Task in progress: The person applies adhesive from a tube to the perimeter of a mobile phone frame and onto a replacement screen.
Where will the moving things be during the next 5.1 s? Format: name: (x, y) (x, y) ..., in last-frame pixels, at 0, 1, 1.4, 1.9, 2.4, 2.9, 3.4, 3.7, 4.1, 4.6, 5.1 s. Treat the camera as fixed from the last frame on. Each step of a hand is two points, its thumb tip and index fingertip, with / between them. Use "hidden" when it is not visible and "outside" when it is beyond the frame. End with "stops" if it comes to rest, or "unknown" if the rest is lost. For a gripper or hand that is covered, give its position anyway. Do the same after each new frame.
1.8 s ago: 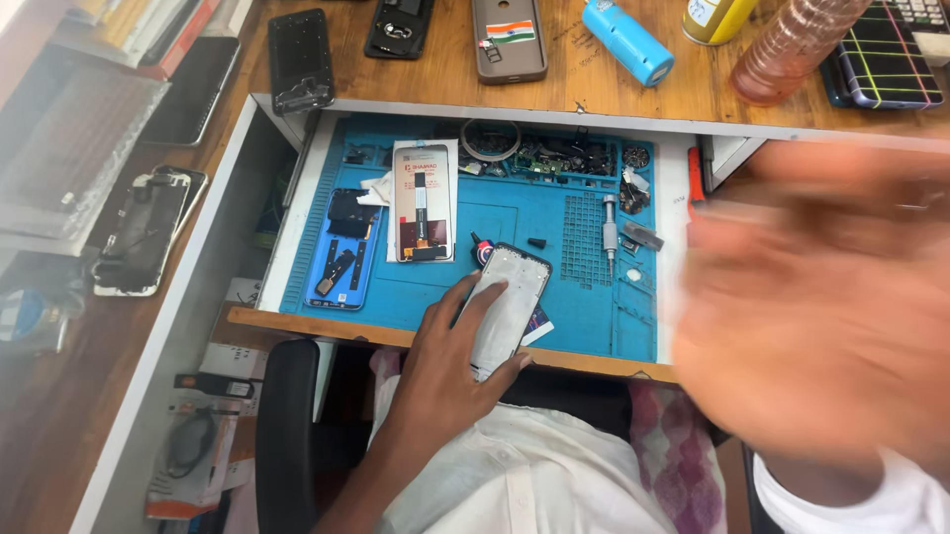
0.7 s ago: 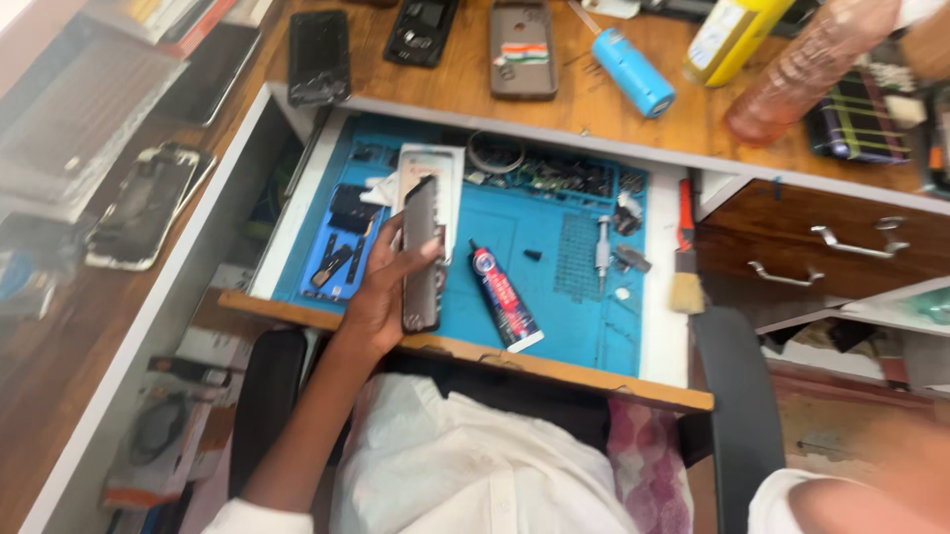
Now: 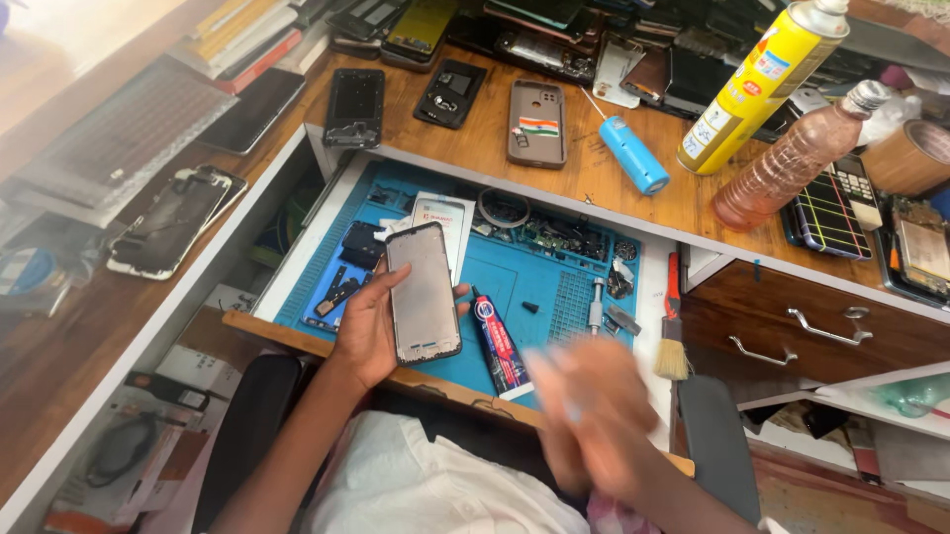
grey phone frame with black rim: (423, 292) (490, 268) (489, 282) (486, 286) (490, 275) (503, 281) stops
red and blue adhesive tube: (500, 347) (655, 221) (655, 100) (570, 268) (597, 265) (585, 270) (559, 264) (555, 266) (548, 273) stops
left hand: (406, 269)/(436, 249) (420, 220)/(471, 189) (391, 220)/(470, 183) (400, 213)/(490, 185) (421, 210)/(497, 191) (435, 211)/(513, 194) (432, 215)/(506, 195) (432, 218)/(506, 197) (435, 218)/(507, 200) stops
right hand: (513, 382)/(519, 341) (682, 205)/(655, 215) (701, 90)/(588, 119) (572, 248)/(548, 216) (589, 247)/(575, 226) (590, 257)/(567, 225) (550, 255)/(543, 221) (543, 261)/(539, 226) stops

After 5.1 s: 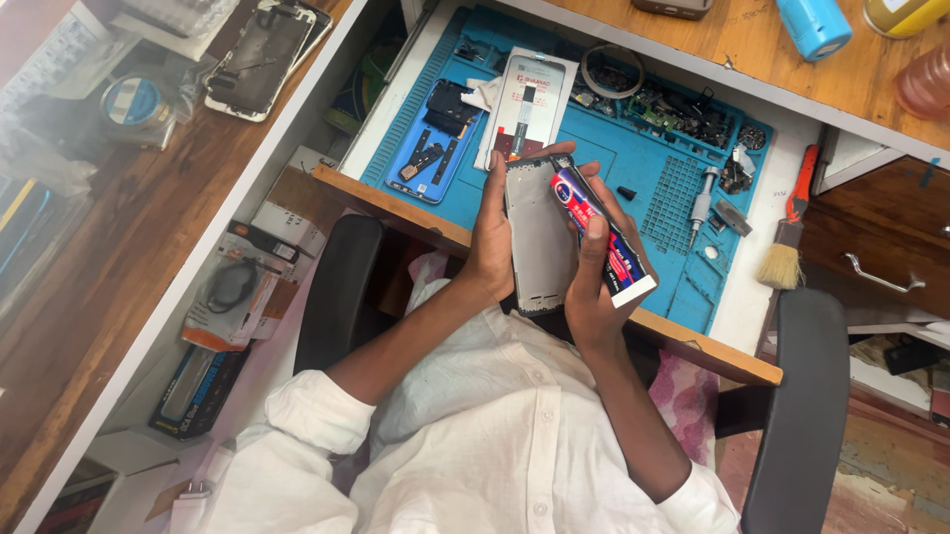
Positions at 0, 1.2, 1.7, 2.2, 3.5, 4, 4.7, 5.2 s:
grey phone frame with black rim: (542, 234) hidden (541, 233) (542, 234) (540, 226) (539, 218) (542, 211) (542, 211)
red and blue adhesive tube: (601, 236) (603, 235) (600, 234) (603, 235) (604, 220) (603, 209) stops
right hand: (596, 222)/(598, 184) (597, 223)/(599, 185) (599, 220)/(600, 185) (601, 221)/(602, 186) (599, 205)/(597, 171) (596, 195)/(594, 160) (598, 188)/(602, 153) (597, 189)/(601, 152)

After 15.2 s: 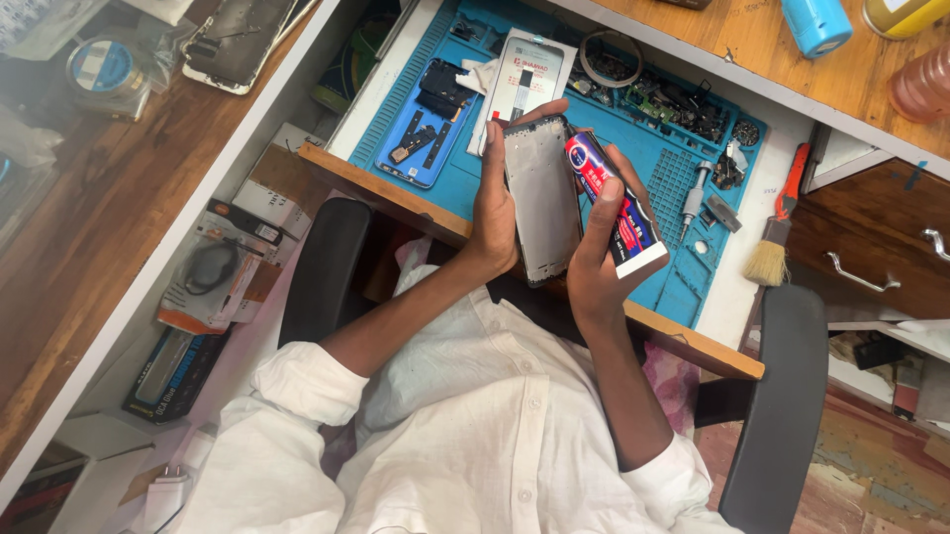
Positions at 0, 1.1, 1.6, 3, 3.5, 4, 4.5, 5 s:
grey phone frame with black rim: (543, 200) (548, 195) (577, 187) (549, 192) stops
red and blue adhesive tube: (615, 203) (667, 216) (701, 198) (583, 222) (571, 237) stops
left hand: (484, 127)/(560, 107) (476, 135)/(530, 90) (489, 178)/(502, 83) (521, 149)/(582, 123) stops
right hand: (608, 187)/(615, 155) (679, 208)/(667, 165) (733, 201)/(699, 163) (578, 207)/(563, 182) (569, 220)/(552, 198) stops

